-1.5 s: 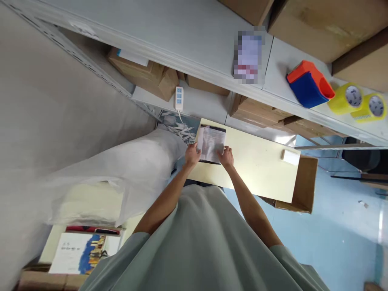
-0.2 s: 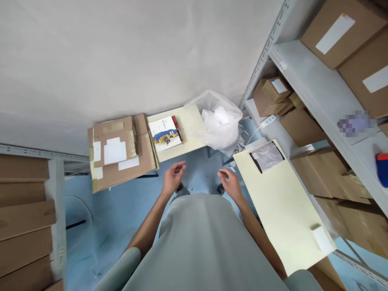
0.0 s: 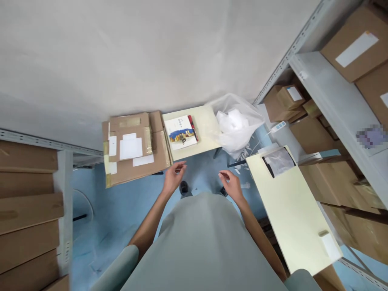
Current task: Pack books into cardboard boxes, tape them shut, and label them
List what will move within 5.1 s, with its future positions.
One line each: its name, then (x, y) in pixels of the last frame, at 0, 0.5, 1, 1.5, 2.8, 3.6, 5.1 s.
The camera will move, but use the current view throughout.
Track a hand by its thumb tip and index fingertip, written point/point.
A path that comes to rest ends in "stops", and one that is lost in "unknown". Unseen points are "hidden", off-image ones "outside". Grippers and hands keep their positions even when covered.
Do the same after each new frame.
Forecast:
long brown cardboard box: (135, 154) (135, 154) (135, 154) (135, 150) (139, 148) (104, 79) (261, 149)
small flattened cardboard box with white labels: (129, 138) (129, 138) (129, 138) (129, 138) (117, 134) (108, 136) (133, 140)
left hand: (187, 164)/(186, 163) (138, 173)/(141, 171) (151, 174)/(153, 170) (164, 170)/(169, 164) (123, 144)/(125, 143) (121, 148)/(119, 144) (185, 144)/(188, 138)
right hand: (219, 174)/(218, 174) (169, 168)/(169, 169) (172, 169)/(171, 169) (165, 168)/(167, 170) (149, 165)/(153, 163) (181, 141)/(196, 141) (279, 214)/(281, 220)

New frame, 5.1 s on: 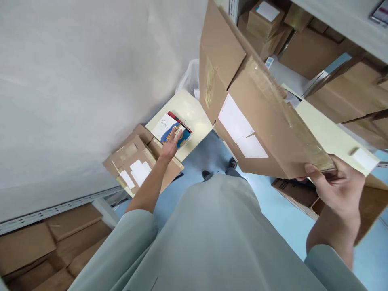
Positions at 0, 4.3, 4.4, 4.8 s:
long brown cardboard box: (252, 109) (275, 96) (276, 95) (339, 136)
stack of books with white and blue top cover: (172, 132) (161, 127) stops
left hand: (181, 141)/(180, 134) (198, 120)/(196, 112) (200, 113)/(198, 103) (272, 92)/(271, 86)

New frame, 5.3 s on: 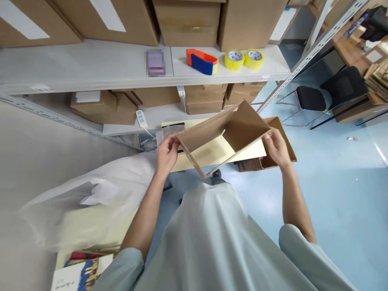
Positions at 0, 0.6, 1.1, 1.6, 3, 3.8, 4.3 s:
long brown cardboard box: (223, 137) (224, 137) (237, 123) (235, 120) (239, 116) (235, 119) (230, 124)
left hand: (180, 139)/(182, 137) (186, 146)/(191, 150) (199, 122)/(205, 127) unknown
right hand: (267, 135)/(265, 133) (251, 116)/(242, 114) unknown

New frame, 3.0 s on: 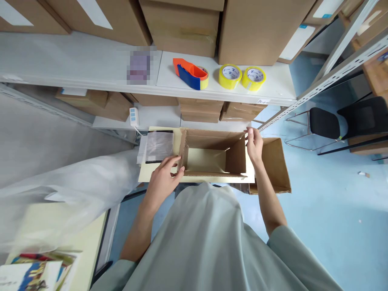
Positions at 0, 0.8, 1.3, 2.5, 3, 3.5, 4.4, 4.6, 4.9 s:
long brown cardboard box: (213, 154) (210, 151) (209, 153) (208, 156) (209, 152) (203, 150) stops
left hand: (185, 167)/(184, 159) (187, 158)/(183, 153) (185, 158)/(176, 148) (188, 154)/(187, 145) (184, 147)/(186, 144) (179, 147)/(182, 145) (169, 109)/(176, 109) (164, 100)/(173, 100) (161, 101)/(169, 100)
right hand: (252, 128)/(244, 130) (254, 153)/(238, 154) (238, 158)/(238, 148) (237, 155)/(236, 150) (237, 148)/(236, 145) unknown

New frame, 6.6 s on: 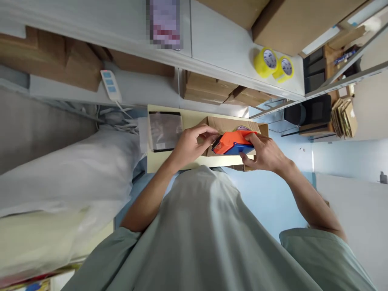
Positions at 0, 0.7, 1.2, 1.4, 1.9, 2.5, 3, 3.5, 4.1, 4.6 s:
long brown cardboard box: (227, 131) (227, 131) (227, 131) (227, 131) (218, 138) (221, 137) (224, 137) (226, 139) stops
orange and blue tape dispenser: (234, 143) (239, 146) (237, 129) (231, 131) (230, 135) (225, 133) (249, 133) (243, 139) (244, 138) (287, 139)
left hand: (221, 135)/(220, 135) (197, 139)/(195, 143) (194, 134)/(192, 139) (198, 134)/(196, 140) (204, 141)/(197, 132) (214, 142)/(211, 132) (209, 144)/(212, 132) (208, 143)/(207, 132) (202, 134)/(199, 134) (202, 134)/(199, 134)
right hand: (241, 153)/(241, 140) (238, 149)/(254, 145) (235, 130)/(256, 131) (229, 130)/(251, 131) (227, 136)/(252, 138) (222, 134)/(247, 133) (243, 133)/(259, 135) (237, 139)/(246, 141) (238, 137)/(242, 138) (282, 141)/(284, 144)

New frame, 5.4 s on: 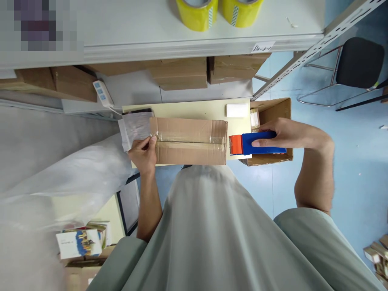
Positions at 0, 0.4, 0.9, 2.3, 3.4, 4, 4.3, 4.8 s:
long brown cardboard box: (190, 141) (188, 142) (193, 146) (186, 142) (180, 145) (180, 145) (185, 143) (186, 142)
orange and blue tape dispenser: (256, 143) (254, 146) (259, 153) (241, 142) (121, 15) (110, 12) stops
left hand: (153, 137)/(153, 136) (151, 139)/(152, 138) (154, 140)/(155, 140) (149, 139)/(150, 139) (118, 71)/(121, 51) (135, 125)/(136, 116) (158, 142)/(160, 142) (158, 141)/(161, 146)
right hand: (250, 145)/(263, 147) (246, 147)/(263, 149) (253, 154)/(267, 155) (237, 144)/(248, 142) (141, 42)/(143, 22) (169, 69)/(169, 47) (213, 140)/(230, 130) (220, 139)/(220, 148)

